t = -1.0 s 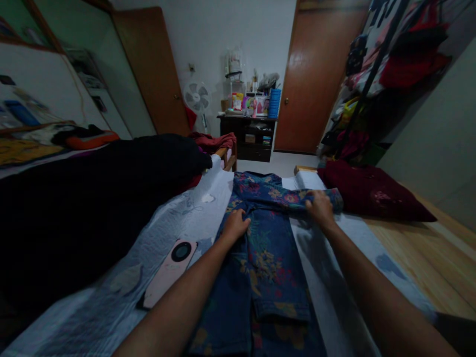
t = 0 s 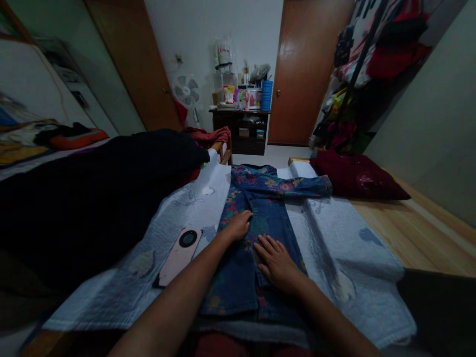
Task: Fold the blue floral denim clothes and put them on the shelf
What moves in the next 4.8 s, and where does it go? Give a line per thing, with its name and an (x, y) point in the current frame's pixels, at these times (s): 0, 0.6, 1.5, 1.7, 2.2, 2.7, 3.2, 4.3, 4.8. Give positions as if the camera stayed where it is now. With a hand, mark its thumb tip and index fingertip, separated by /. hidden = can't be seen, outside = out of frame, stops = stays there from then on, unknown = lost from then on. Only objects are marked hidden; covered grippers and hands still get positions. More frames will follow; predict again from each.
blue floral denim jacket: (258, 220) (256, 222) (256, 222) (256, 222) (256, 222) (256, 222) (256, 222) (253, 216) (252, 211)
left hand: (247, 222)/(255, 215) (247, 251)/(243, 229) (261, 275)/(262, 253) (261, 277)/(262, 253) (245, 292)/(250, 261) (239, 299)/(243, 265) (236, 282)/(237, 263) (242, 203)/(243, 196) (244, 185)/(240, 179)
right hand: (259, 264)/(253, 244) (263, 273)/(255, 254) (272, 250)/(271, 234) (270, 254)/(271, 237) (266, 266)/(269, 246) (256, 276)/(255, 253) (252, 303)/(254, 258) (254, 189)/(252, 188) (256, 192)/(253, 189)

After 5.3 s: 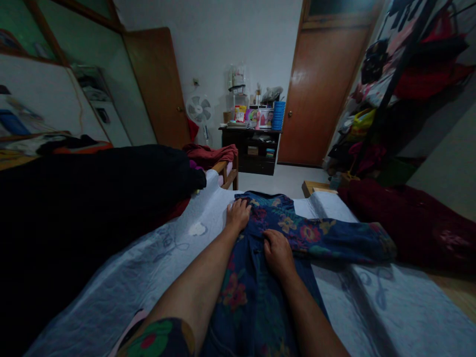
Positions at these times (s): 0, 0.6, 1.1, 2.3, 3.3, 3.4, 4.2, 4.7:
left hand: (249, 207)/(247, 203) (240, 207)/(239, 198) (237, 201)/(235, 194) (237, 196)/(237, 191) (264, 216)/(256, 205) stops
right hand: (267, 240)/(261, 234) (270, 229)/(264, 230) (288, 216)/(288, 206) (290, 213)/(288, 211) (269, 219)/(279, 211) (275, 219)/(287, 213) (271, 222)/(280, 213) (290, 227)/(301, 222)

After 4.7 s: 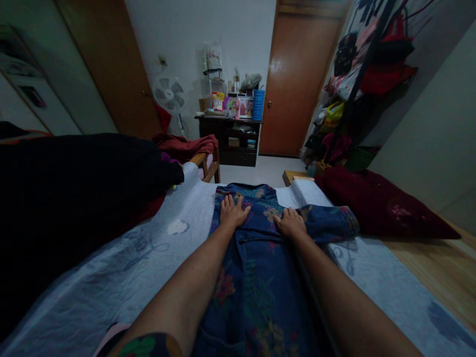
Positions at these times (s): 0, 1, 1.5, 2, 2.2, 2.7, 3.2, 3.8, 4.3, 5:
blue floral denim jacket: (249, 256) (251, 261) (253, 260) (253, 265) stops
left hand: (249, 207)/(241, 196) (257, 232)/(250, 221) (256, 236)/(249, 218) (260, 237)/(265, 228) (265, 244)/(268, 237) (274, 239)/(275, 241) (282, 234)/(282, 231) (285, 235)/(290, 220) (300, 248)/(292, 222) (285, 235)/(280, 225)
right hand: (274, 215)/(283, 209) (307, 209)/(307, 206) (318, 201)/(319, 201) (337, 210)/(337, 208) (338, 204)/(343, 205) (341, 210)/(337, 212) (345, 211)/(341, 211) (355, 229)/(356, 218) (358, 236)/(355, 230) (332, 224)/(327, 224)

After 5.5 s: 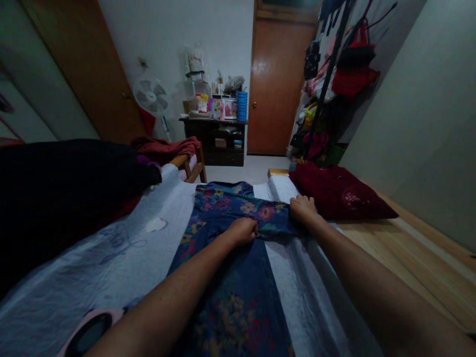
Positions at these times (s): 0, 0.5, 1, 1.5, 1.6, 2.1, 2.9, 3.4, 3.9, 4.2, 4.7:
blue floral denim jacket: (226, 252) (226, 252) (227, 252) (227, 250) (227, 250) (227, 250) (227, 250) (220, 261) (215, 271) (216, 277) (215, 277)
left hand: (253, 234)/(255, 234) (243, 221)/(248, 222) (230, 226)/(237, 224) (244, 227)/(255, 221) (247, 228)/(257, 219) (260, 229)/(260, 216) (221, 204)/(226, 198) (211, 228)/(213, 229) (215, 218)/(217, 223) (211, 235)/(210, 229) (190, 309)/(194, 286)
right hand: (294, 204)/(293, 205) (297, 202)/(295, 204) (282, 201)/(282, 199) (276, 214)/(280, 201) (277, 213)/(282, 200) (296, 206)/(295, 206) (289, 228)/(282, 228) (253, 248)/(244, 250) (204, 293)/(197, 299) (177, 340)/(176, 326) (242, 270)/(243, 265)

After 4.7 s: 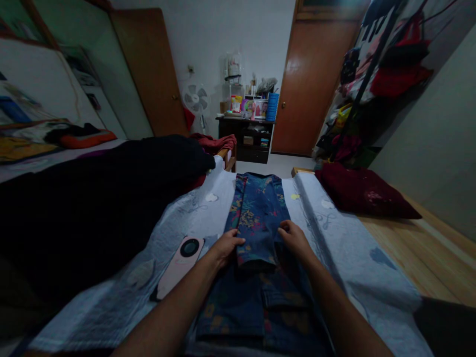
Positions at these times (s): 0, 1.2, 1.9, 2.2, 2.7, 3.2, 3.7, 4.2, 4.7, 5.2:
left hand: (247, 242)/(247, 233) (237, 276)/(243, 259) (230, 281)/(236, 264) (228, 287)/(235, 267) (255, 286)/(257, 269) (224, 294)/(246, 275) (227, 281)/(236, 282) (235, 231)/(240, 226) (241, 188)/(241, 183) (244, 179)/(245, 183)
right hand: (278, 229)/(277, 228) (265, 264)/(271, 243) (269, 268)/(268, 250) (266, 275)/(268, 253) (275, 233)/(273, 230) (267, 207)/(271, 208) (268, 206)/(272, 206) (269, 209)/(270, 208) stops

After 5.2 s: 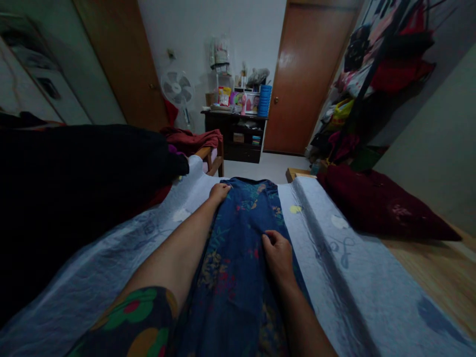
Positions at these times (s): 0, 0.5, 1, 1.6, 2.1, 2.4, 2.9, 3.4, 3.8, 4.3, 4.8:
blue floral denim jacket: (248, 248) (248, 249) (249, 248) (249, 249) (250, 252) (249, 257) (247, 267) (249, 273) stops
right hand: (264, 235)/(261, 233) (266, 235)/(266, 230) (268, 236)/(265, 233) (269, 236)/(266, 235) (270, 236)/(267, 234) (270, 236)/(268, 234) (270, 240)/(267, 235) (253, 311)/(247, 281) (248, 334)/(242, 298) (251, 352)/(243, 314) outside/(247, 344)

